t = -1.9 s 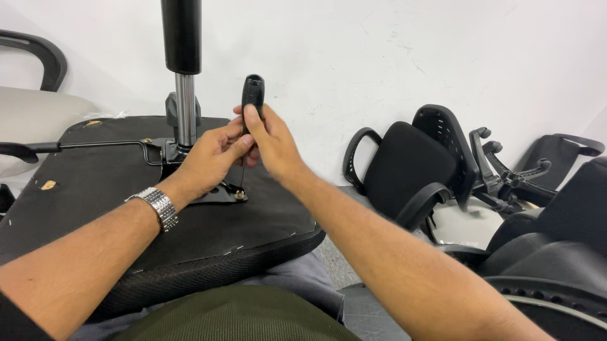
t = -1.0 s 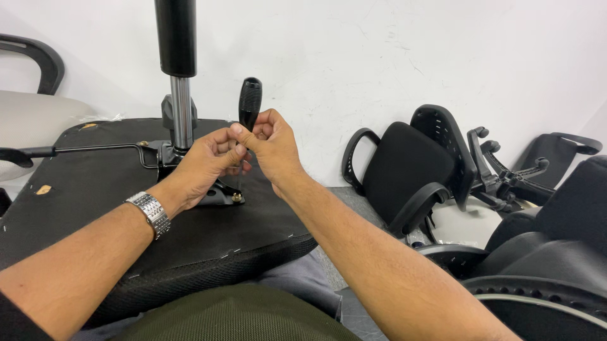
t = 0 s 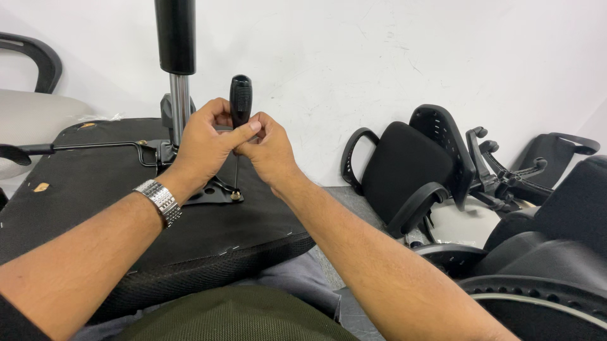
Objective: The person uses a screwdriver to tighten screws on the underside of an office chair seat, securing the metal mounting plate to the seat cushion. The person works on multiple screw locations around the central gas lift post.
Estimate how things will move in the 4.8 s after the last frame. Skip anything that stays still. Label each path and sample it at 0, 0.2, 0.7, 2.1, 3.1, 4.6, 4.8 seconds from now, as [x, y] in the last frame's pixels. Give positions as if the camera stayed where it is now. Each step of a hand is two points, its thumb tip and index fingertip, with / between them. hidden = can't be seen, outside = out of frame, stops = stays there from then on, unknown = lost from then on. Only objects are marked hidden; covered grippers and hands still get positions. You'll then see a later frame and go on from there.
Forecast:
left hand: [255, 125]/[247, 123] [250, 121]/[245, 126] [244, 123]/[253, 129] [247, 127]/[251, 134] [245, 127]/[255, 135] [241, 124]/[253, 136] [250, 122]/[248, 127]

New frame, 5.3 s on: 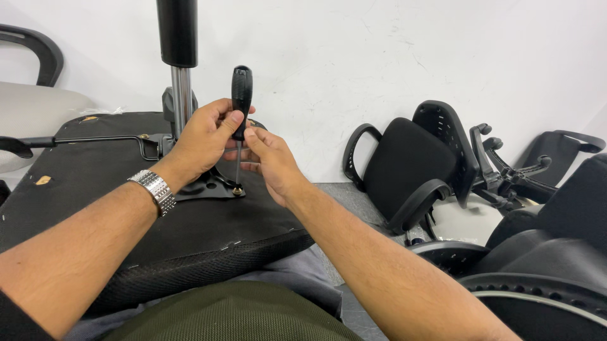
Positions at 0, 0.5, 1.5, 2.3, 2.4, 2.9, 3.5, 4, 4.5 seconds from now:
left hand: [241, 114]/[251, 115] [253, 92]/[242, 80] [253, 86]/[258, 71] [241, 81]/[260, 66] [240, 80]/[260, 66] [247, 80]/[264, 72] [252, 84]/[266, 75] [263, 88]/[265, 71] [260, 87]/[265, 81]
right hand: [249, 127]/[231, 135] [236, 130]/[231, 135] [237, 122]/[235, 129] [243, 123]/[231, 126] [243, 125]/[233, 126] [239, 127]/[236, 122] [233, 131]/[241, 129] stops

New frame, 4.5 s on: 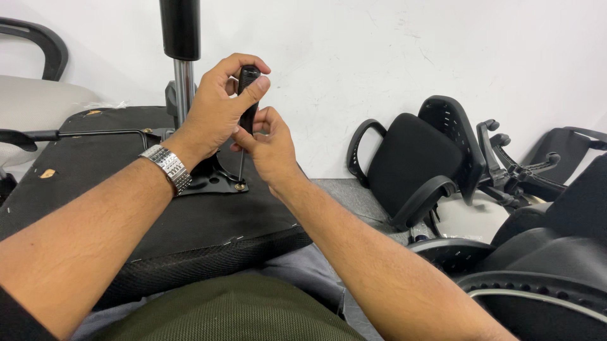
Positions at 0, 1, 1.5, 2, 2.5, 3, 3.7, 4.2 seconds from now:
left hand: [263, 80]/[268, 74] [255, 75]/[266, 66] [261, 83]/[261, 65] [258, 83]/[272, 70] [264, 59]/[270, 78] [270, 44]/[260, 79] [275, 48]/[258, 75] [264, 52]/[262, 79]
right hand: [235, 125]/[244, 121] [242, 122]/[240, 118] [236, 123]/[236, 122] [240, 120]/[232, 121] [235, 116]/[233, 118] [236, 127]/[230, 133] [237, 129]/[236, 138] [236, 127]/[235, 136]

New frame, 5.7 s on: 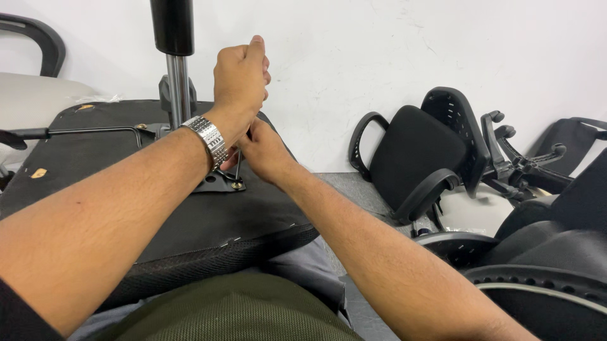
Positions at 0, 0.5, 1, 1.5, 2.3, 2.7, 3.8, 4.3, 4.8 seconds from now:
black-handled screwdriver: [245, 117] [247, 122] [244, 114] [252, 109] [116, 85] [102, 103] [67, 101] [75, 100] [88, 99]
left hand: [259, 35]/[265, 73] [259, 38]/[266, 71] [252, 47]/[253, 70] [264, 39]/[274, 72] [81, 80]/[115, 95] [46, 42]/[88, 60] [35, 1]/[21, 47] [34, 0]/[28, 37] [53, 4]/[58, 45]
right hand: [234, 127]/[230, 137] [233, 125]/[231, 136] [229, 126]/[227, 137] [234, 120]/[232, 132] [92, 98]/[99, 100] [81, 114]/[99, 139] [74, 128]/[84, 137] [69, 133]/[98, 131] [87, 125]/[88, 124]

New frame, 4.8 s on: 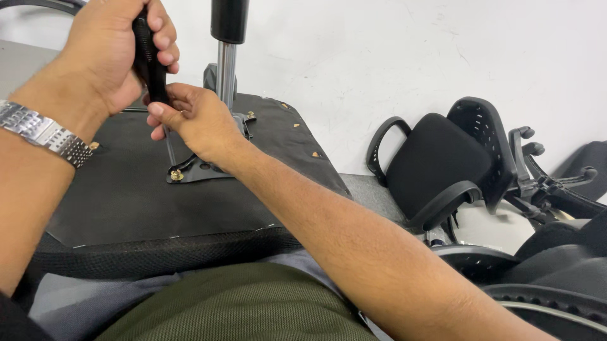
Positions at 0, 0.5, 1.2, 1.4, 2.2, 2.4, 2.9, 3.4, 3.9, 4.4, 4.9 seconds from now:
left hand: outside/[143, 27] outside/[111, 26] outside/[144, 22] outside/[138, 31] outside/[144, 26] outside/[117, 26] outside/[161, 28] outside/[111, 32] outside/[154, 26] outside/[150, 31] outside/[160, 28]
right hand: [150, 105]/[148, 103] [134, 110]/[155, 108] [140, 112]/[161, 109] [138, 112]/[151, 107] [136, 113]/[165, 108] [153, 101]/[148, 109] [143, 115]/[164, 108] [150, 103]/[141, 112] [148, 105]/[150, 107] [161, 104]/[152, 115] [149, 104]/[153, 106]

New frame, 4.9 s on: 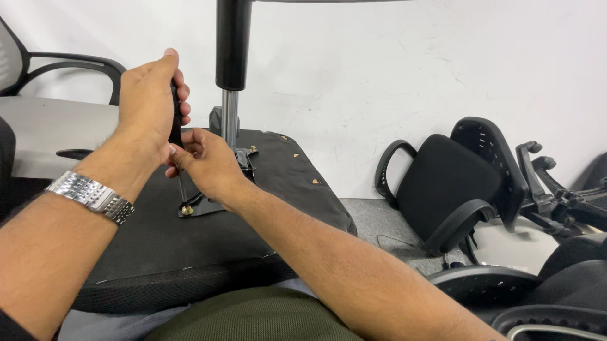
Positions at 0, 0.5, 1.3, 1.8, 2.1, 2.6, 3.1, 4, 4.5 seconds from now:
black-handled screwdriver: [175, 129] [169, 134] [158, 136] [160, 134] [168, 139] [164, 132] [162, 130] [173, 131] [174, 132]
brass screw: [187, 209] [173, 217] [185, 211] stops
left hand: [169, 53]/[179, 86] [180, 59]/[167, 90] [156, 55]/[138, 93] [145, 55]/[144, 90] [169, 55]/[150, 97] [162, 58]/[150, 88] [142, 52]/[157, 82] [170, 59]/[165, 88] [166, 56]/[177, 92]
right hand: [169, 147]/[172, 148] [160, 150]/[158, 161] [162, 150]/[157, 153] [155, 153]/[157, 152] [160, 153]/[159, 164] [156, 150]/[160, 162] [165, 147]/[162, 152] [162, 148]/[165, 159] [165, 147]/[165, 157]

